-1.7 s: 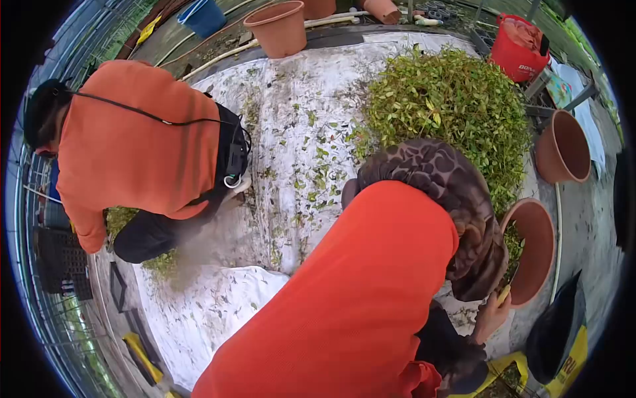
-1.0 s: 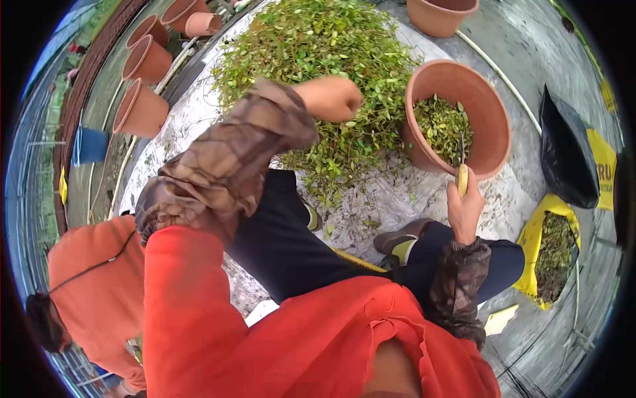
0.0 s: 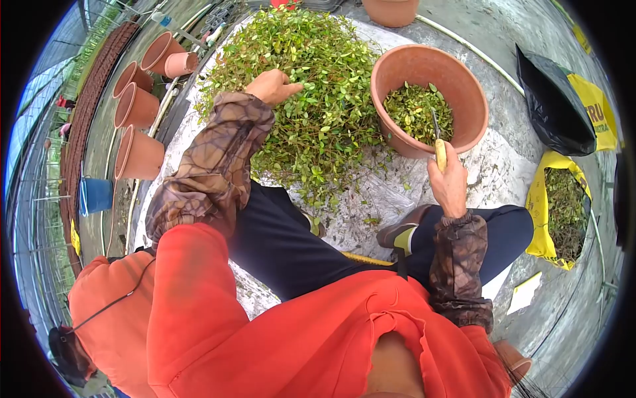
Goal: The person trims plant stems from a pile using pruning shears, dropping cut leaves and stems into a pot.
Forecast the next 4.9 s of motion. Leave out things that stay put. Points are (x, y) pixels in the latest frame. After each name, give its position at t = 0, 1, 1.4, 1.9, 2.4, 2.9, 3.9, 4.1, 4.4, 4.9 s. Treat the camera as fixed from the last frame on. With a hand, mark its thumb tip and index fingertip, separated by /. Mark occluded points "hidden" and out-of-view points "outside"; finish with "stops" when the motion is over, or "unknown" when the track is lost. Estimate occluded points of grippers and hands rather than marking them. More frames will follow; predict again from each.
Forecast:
pruning shears with yellow handles: (439, 143) (439, 143) (439, 143) (438, 143) (438, 143) (437, 143) (428, 148) (419, 144) (400, 143) (394, 150)
leafy green plant stem: hidden hidden hidden hidden hidden (316, 50) (341, 110) (352, 117) (353, 122) (357, 115)
left hand: (298, 90)/(284, 93) (287, 91)/(282, 85) (295, 80)/(292, 78) (294, 50)/(294, 54) (273, 37)/(273, 38) (318, 43)/(313, 38) (342, 107)/(337, 104) (350, 115)/(347, 110) (348, 124)/(346, 118) (355, 110)/(351, 111)
right hand: (434, 160)/(441, 142) (433, 159)/(441, 141) (434, 159)/(441, 141) (433, 160)/(441, 142) (434, 161)/(441, 142) (432, 159)/(441, 141) (423, 167)/(430, 146) (416, 168)/(423, 142) (402, 165)/(404, 146) (398, 172)/(400, 150)

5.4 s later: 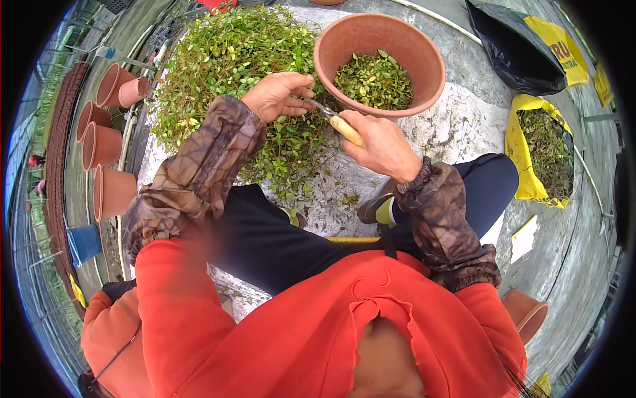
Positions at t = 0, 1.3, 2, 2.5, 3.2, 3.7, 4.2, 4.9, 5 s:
pruning shears with yellow handles: (336, 121) (366, 111) (356, 68) (380, 75) (412, 62) (422, 62) (436, 70) (395, 102) (396, 100)
leafy green plant stem: (309, 102) (325, 97) (308, 103) (320, 105) (374, 116) (374, 138) (351, 113) (336, 89) (338, 90)
left hand: (310, 77)/(311, 82) (320, 96)/(320, 93) (301, 108)/(300, 99) (310, 123)/(298, 116) (337, 111)/(333, 78) (362, 121)/(371, 115) (350, 113)/(351, 118) (334, 90)/(336, 92) (336, 91)/(340, 92)
right hand: (349, 142)/(347, 120) (368, 134)/(370, 114) (344, 88)/(349, 67) (368, 97)/(375, 80) (408, 76)/(403, 61) (418, 71)/(414, 60) (427, 77)/(428, 68) (387, 122)/(388, 110) (388, 118)/(389, 108)

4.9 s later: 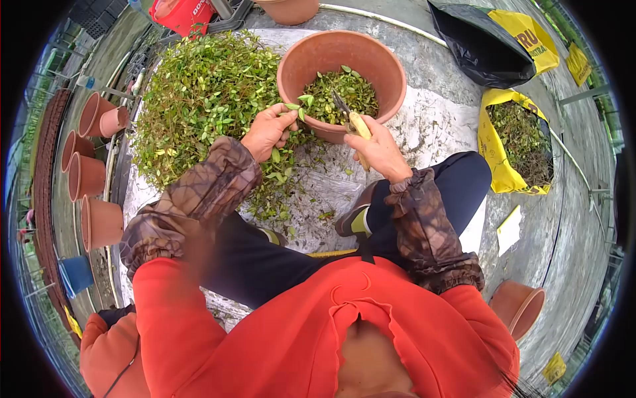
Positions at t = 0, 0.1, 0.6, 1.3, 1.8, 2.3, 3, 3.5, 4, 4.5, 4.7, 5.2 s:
pruning shears with yellow handles: (354, 117) (355, 115) (358, 113) (349, 121) (341, 125) (360, 112) (341, 126) (327, 135) (290, 158) (293, 158) (304, 144) (353, 108)
leafy green plant stem: (297, 111) (299, 112) (304, 111) (306, 108) (313, 110) (306, 117) (309, 111) (295, 117) (258, 152) (266, 143) (280, 135) (307, 113)
left hand: (296, 112)/(298, 114) (298, 112)/(301, 114) (302, 114)/(304, 113) (305, 108)/(303, 107) (312, 106)/(312, 104) (307, 116)/(308, 114) (304, 105)/(305, 103) (294, 107)/(293, 107) (256, 135)/(256, 136) (268, 119)/(268, 119) (282, 107)/(285, 113) (308, 104)/(307, 104)
right hand: (347, 137)/(348, 126) (348, 133)/(350, 124) (353, 131)/(354, 120) (348, 142)/(351, 126) (343, 146)/(346, 129) (360, 131)/(363, 115) (351, 146)/(349, 126) (332, 154)/(334, 133) (298, 177)/(296, 157) (304, 179)/(300, 157) (312, 165)/(310, 141) (354, 127)/(356, 113)

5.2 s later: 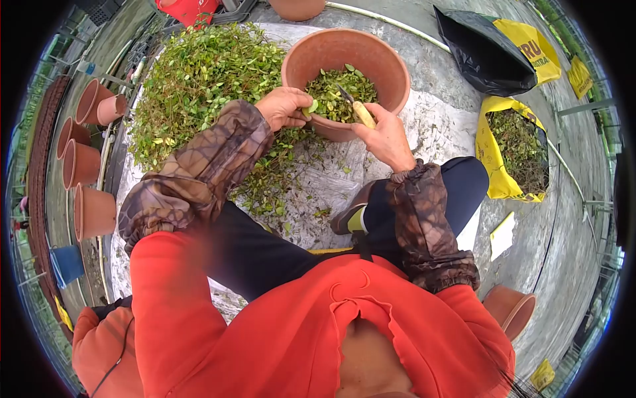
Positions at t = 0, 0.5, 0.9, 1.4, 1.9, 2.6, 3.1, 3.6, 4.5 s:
pruning shears with yellow handles: (358, 106) (356, 112) (364, 110) (369, 126) (359, 116) (356, 112) (356, 113) (343, 112) (243, 51)
left hand: (312, 100)/(311, 100) (326, 102)/(324, 94) (272, 96)/(273, 87) (163, 208)/(181, 72) (39, 196)/(57, 125) unknown
right hand: (358, 125)/(361, 111) (353, 128)/(358, 117) (362, 124)/(364, 107) (356, 128)/(360, 113) (353, 129)/(359, 113) (354, 129)/(358, 111) (354, 129)/(359, 113) (344, 128)/(347, 109) (242, 44)/(238, 50)

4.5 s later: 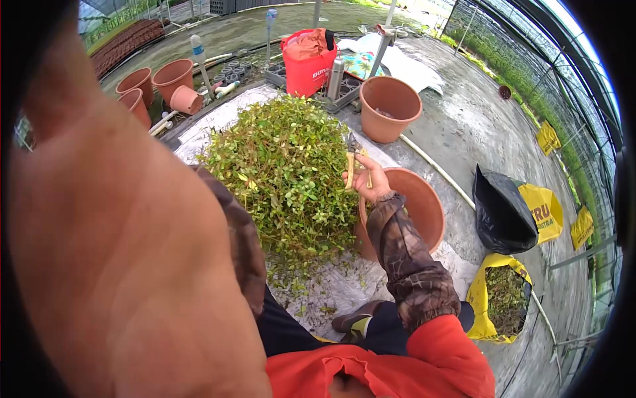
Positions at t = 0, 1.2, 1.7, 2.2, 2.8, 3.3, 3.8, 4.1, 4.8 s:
pruning shears with yellow handles: (355, 160) (394, 267) (379, 262) (335, 277) (319, 288) (311, 315) (315, 318) (360, 292) (404, 253)
thin plant stem with small leaves: hidden hidden (346, 119) (304, 146) (268, 139) (232, 100) (296, 135) (321, 162) (340, 193)
right hand: (358, 155)/(350, 156) (396, 301)/(389, 257) (379, 288)/(372, 258) (338, 301)/(328, 277) (319, 306)/(314, 289) (314, 324)/(312, 317) (324, 333)/(316, 320) (364, 312)/(356, 292) (394, 273)/(402, 248)

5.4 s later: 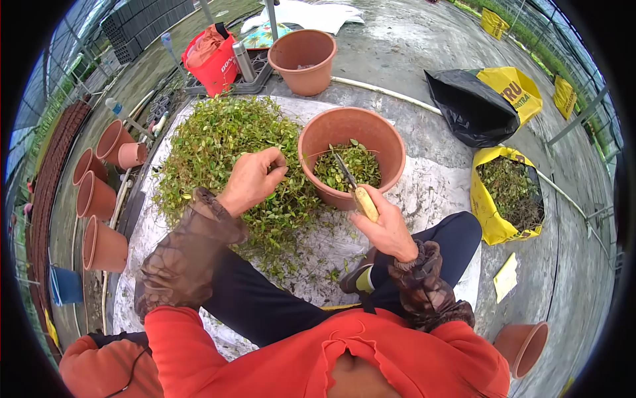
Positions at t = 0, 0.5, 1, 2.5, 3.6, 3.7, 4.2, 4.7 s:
pruning shears with yellow handles: (360, 193) (375, 217) (392, 239) (376, 191) (362, 189) (361, 187) (359, 189) (347, 199)
thin plant stem with small leaves: (288, 169) (329, 186) (356, 206) (340, 185) (327, 185) (329, 185) (330, 183) (328, 180)
left hand: (283, 170)/(279, 167) (324, 185)/(322, 182) (355, 203)/(352, 202) (338, 184)/(336, 178) (325, 179)/(324, 182) (326, 180)/(326, 183) (327, 179)/(325, 181) (327, 169)/(324, 174)
right hand: (355, 217)/(359, 187) (371, 239)/(376, 213) (386, 258)/(390, 239) (375, 209)/(378, 190) (362, 206)/(365, 191) (361, 203)/(364, 188) (358, 205)/(362, 189) (350, 219)/(348, 193)

